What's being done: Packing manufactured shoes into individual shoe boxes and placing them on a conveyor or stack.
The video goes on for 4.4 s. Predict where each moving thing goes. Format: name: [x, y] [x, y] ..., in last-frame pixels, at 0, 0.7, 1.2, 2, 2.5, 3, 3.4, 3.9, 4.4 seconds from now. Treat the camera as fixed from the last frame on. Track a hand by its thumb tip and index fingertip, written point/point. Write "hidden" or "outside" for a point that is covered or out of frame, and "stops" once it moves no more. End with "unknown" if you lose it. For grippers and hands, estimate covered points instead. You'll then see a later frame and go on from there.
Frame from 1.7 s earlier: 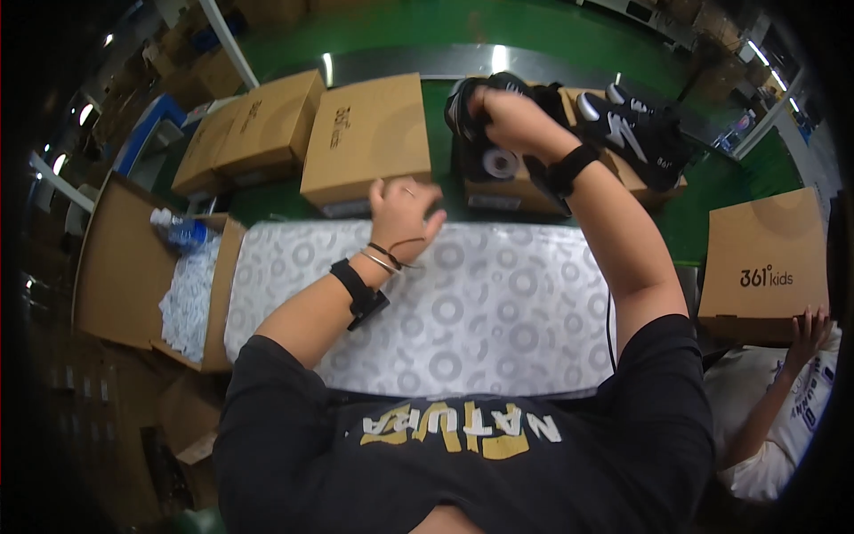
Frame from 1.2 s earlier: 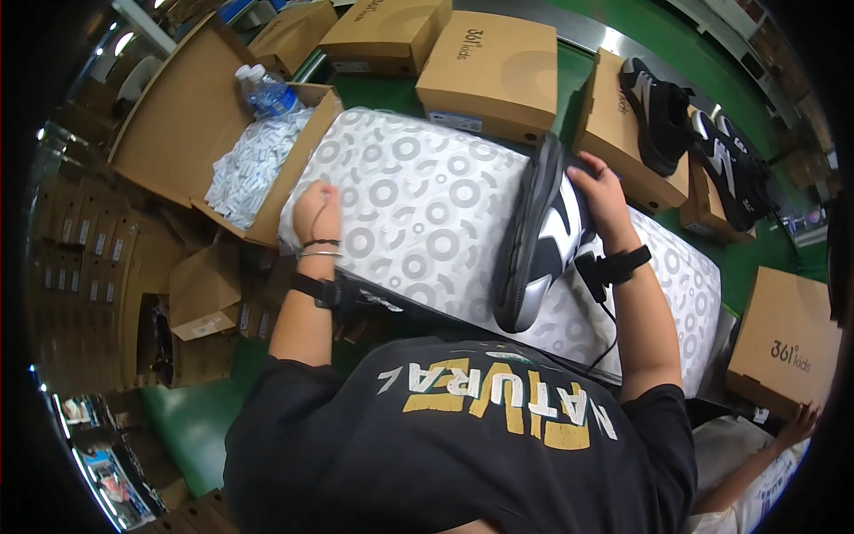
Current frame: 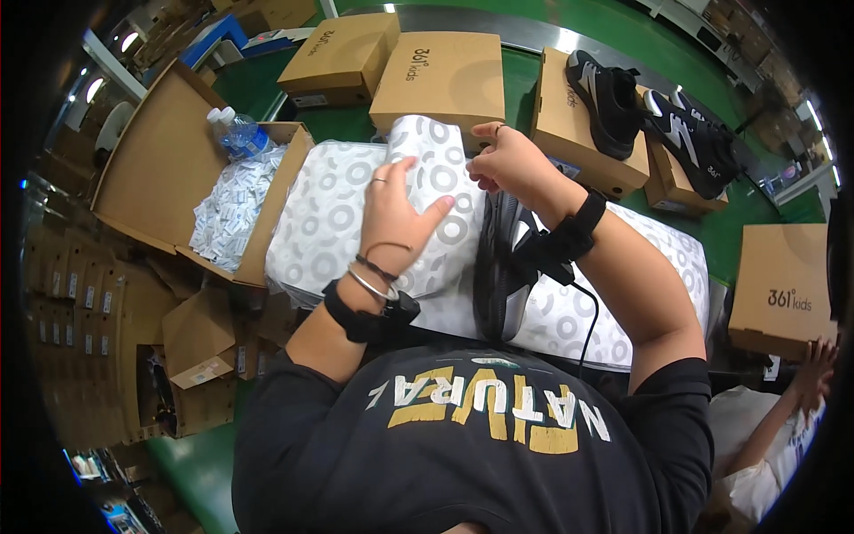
black and silver sneaker: [604, 103] [604, 103] [604, 103] [604, 103] [604, 103] [604, 103] [576, 110] [595, 242] [595, 242]
patterned tissue paper sheet: [434, 200] [437, 220] [435, 209] [541, 216] [543, 286] [488, 253] [497, 268] [476, 241] [472, 249]
left hand: [442, 199]/[415, 165] [430, 243]/[427, 241] [454, 288]/[463, 269] [257, 214]/[256, 187] [548, 252]/[563, 236] [526, 197]/[531, 187] [562, 264]/[580, 239] [516, 192]/[528, 171] [503, 209]/[514, 182]
right hand: [470, 166]/[479, 135] [462, 210]/[499, 248] [478, 235]/[490, 249] [677, 199]/[666, 199] [610, 326]/[613, 344] [544, 114]/[604, 76] [594, 107]/[604, 93] [587, 307]/[584, 308] [669, 329]/[668, 322]

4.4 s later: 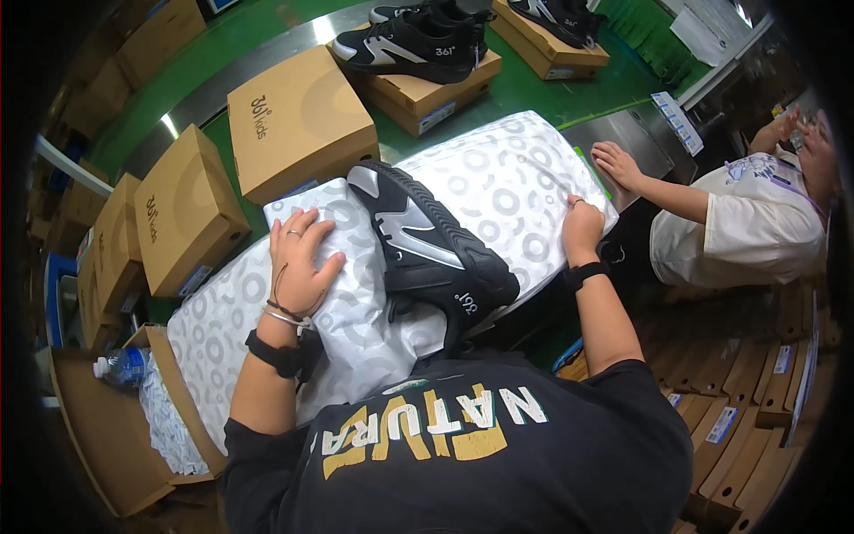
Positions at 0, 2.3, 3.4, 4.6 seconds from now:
black and silver sneaker: [430, 247] [274, 159] hidden hidden
patterned tissue paper sheet: [354, 287] [252, 118] [273, 128] [273, 128]
brown 361 kids shoe box: [300, 123] [300, 123] [300, 123] [256, 136]
brown 361 kids shoe box: [427, 88] [427, 88] [427, 88] [384, 81]
left hand: [337, 257]/[327, 225] [214, 134]/[216, 131] [160, 396]/[157, 392] [294, 105]/[284, 91]
right hand: [574, 207]/[569, 200] [279, 124]/[286, 94] unknown

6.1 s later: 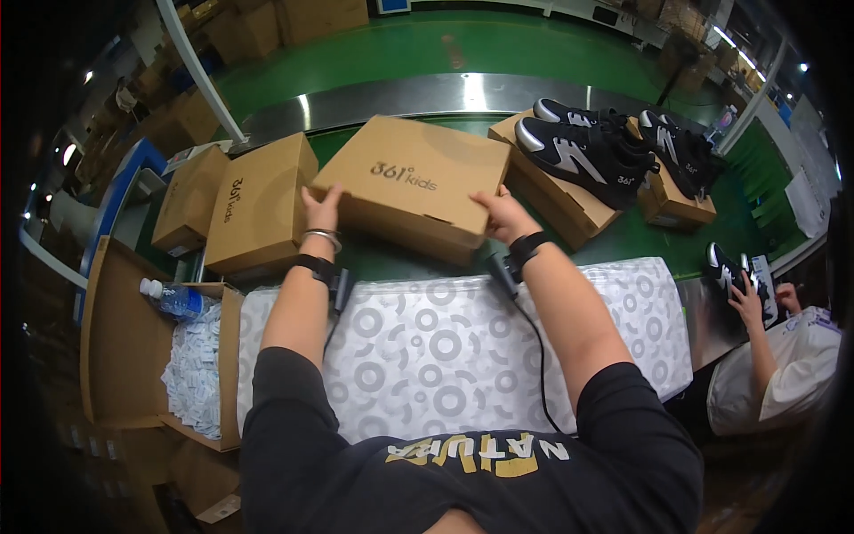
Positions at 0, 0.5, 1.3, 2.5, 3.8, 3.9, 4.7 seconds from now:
brown 361 kids shoe box: [411, 184] [403, 166] [302, 180] stops
black and silver sneaker: [580, 160] [580, 160] [588, 169] [458, 402] hidden hidden hidden
black and silver sneaker: [594, 128] [594, 128] [590, 173] [557, 181] [553, 185] [555, 187] [523, 219]
patterned tissue paper sheet: [447, 354] [447, 354] [447, 354] [365, 355] [521, 355] [518, 356] [478, 357]
left hand: [357, 183]/[342, 189] [358, 165]/[326, 154] [546, 144]/[535, 134] [271, 387]/[268, 385] [509, 395]/[520, 352] [508, 396]/[517, 353] [494, 380]/[509, 332]
right hand: [481, 196]/[497, 190] [502, 221]/[529, 203] [590, 148]/[582, 133] [492, 281]/[487, 262] [569, 184]/[580, 173] [567, 179]/[573, 172] [668, 362]/[666, 353]

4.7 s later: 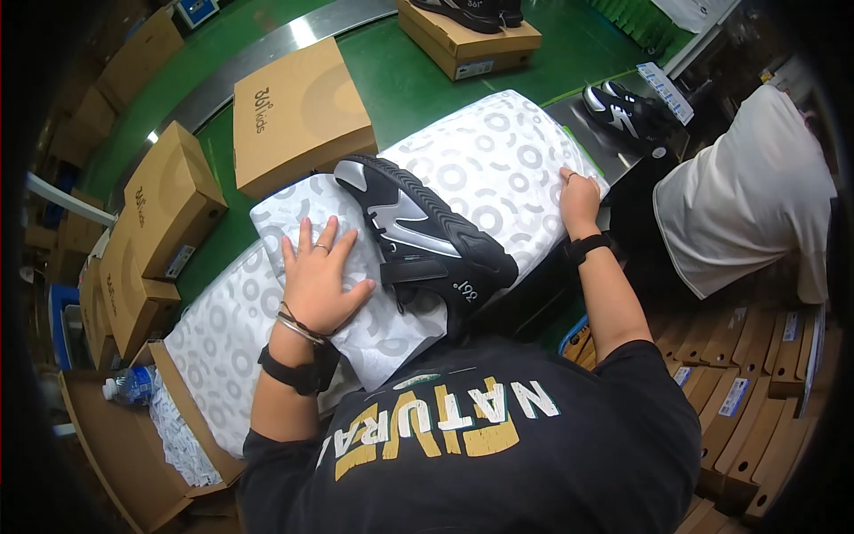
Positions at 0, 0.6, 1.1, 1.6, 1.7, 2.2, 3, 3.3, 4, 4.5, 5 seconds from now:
brown 361 kids shoe box: [300, 117] [300, 117] [264, 120] [274, 115] [290, 109] [262, 130] [262, 130] [262, 130] [262, 130] [254, 128] [235, 159]
patterned tissue paper sheet: [354, 274] [385, 231] [343, 274] [343, 274] [343, 274] [348, 261] [252, 118] [252, 118] [252, 118] [252, 118] hidden
left hand: [365, 286]/[351, 233] [342, 172]/[309, 158] [213, 187]/[237, 191] [248, 153]/[261, 148] [269, 156]/[283, 174] [343, 316]/[300, 270] [206, 230]/[203, 214] [193, 412]/[193, 412] [122, 403]/[117, 401] [196, 175]/[222, 201] [240, 170]/[218, 145]
right hand: [566, 178]/[559, 171] [403, 344]/[391, 332] [339, 129]/[328, 113] [363, 111]/[386, 55] [381, 79]/[418, 53] [469, 259]/[435, 218] [360, 203]/[334, 168] [388, 219]/[367, 190] [382, 218]/[363, 190] [359, 150]/[353, 112] [358, 117]/[348, 97]

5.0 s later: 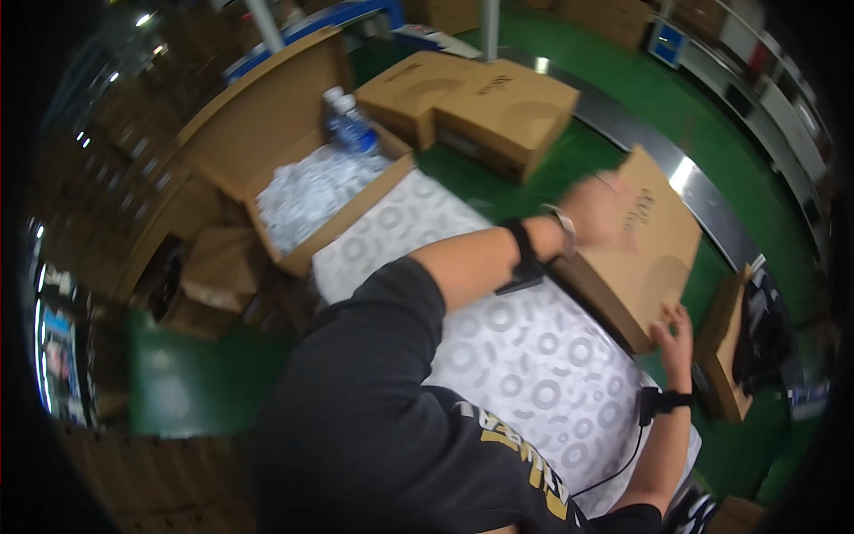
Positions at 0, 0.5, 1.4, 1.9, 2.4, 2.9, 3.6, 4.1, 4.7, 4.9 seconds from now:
brown 361 kids shoe box: [630, 247] [634, 216] [618, 218] [609, 209] [612, 214] [602, 217] stops
brown 361 kids shoe box: [723, 347] [708, 336] [677, 306] stops
black and silver sneaker: [758, 334] [758, 334] [758, 334] [758, 334] [707, 281] [570, 377] [526, 406] hidden hidden hidden
black and silver sneaker: [777, 340] [777, 340] [777, 340] [718, 311] [720, 284] stops
patterned tissue paper sheet: [514, 347] [514, 347] [514, 347] [514, 347] [514, 347] [462, 312] [475, 336] [548, 316] [556, 397] [533, 397]
left hand: [611, 242]/[625, 205] [589, 249]/[608, 223] [558, 235]/[583, 189] [523, 227]/[561, 196] [551, 246]/[574, 203] [444, 275]/[444, 276] [569, 324]/[584, 323] [547, 432]/[576, 423] [574, 401]/[602, 390] [562, 398]/[594, 374]
right hand: [664, 327]/[678, 308] [697, 336]/[695, 377] [727, 375]/[733, 370] [723, 257]/[724, 240] [707, 303]/[709, 277] [634, 320]/[641, 298] [595, 279]/[606, 233] [639, 393]/[668, 368] [654, 430]/[673, 409] [659, 397]/[689, 382]

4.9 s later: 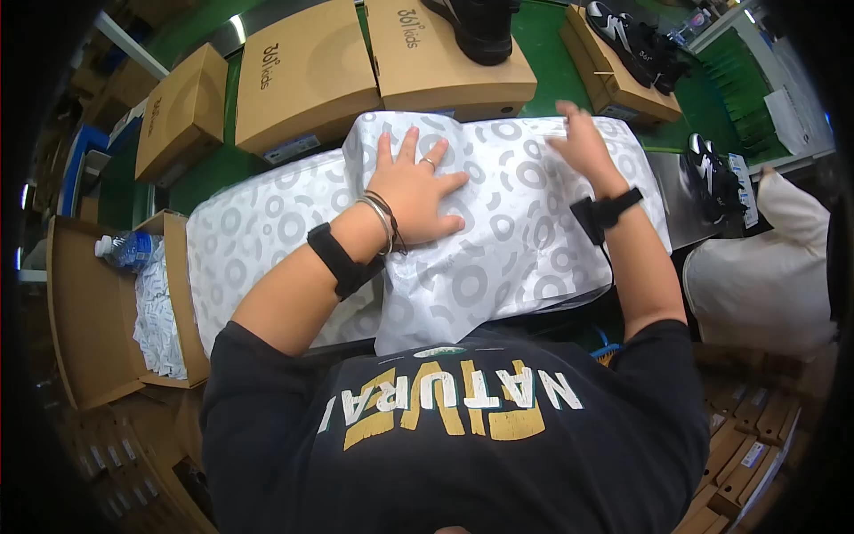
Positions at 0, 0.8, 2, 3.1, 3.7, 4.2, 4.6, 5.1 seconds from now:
black and silver sneaker: [478, 24] [527, 160] hidden hidden hidden hidden hidden hidden
patterned tissue paper sheet: [460, 240] [432, 243] [495, 205] [484, 214] [407, 21] [419, 48] stops
left hand: [454, 221]/[459, 175] [447, 209]/[453, 156] [416, 138]/[401, 104] [427, 262]/[386, 196] [398, 51]/[382, 24] [158, 282]/[160, 293] [182, 310]/[178, 314] [129, 325]/[131, 321]
right hand: [545, 133]/[559, 99] [549, 244]/[555, 237] [522, 326]/[515, 313] [552, 254]/[527, 198] [447, 67]/[452, 47] [463, 191]/[453, 158] [468, 188]/[460, 157] [477, 184]/[465, 153]

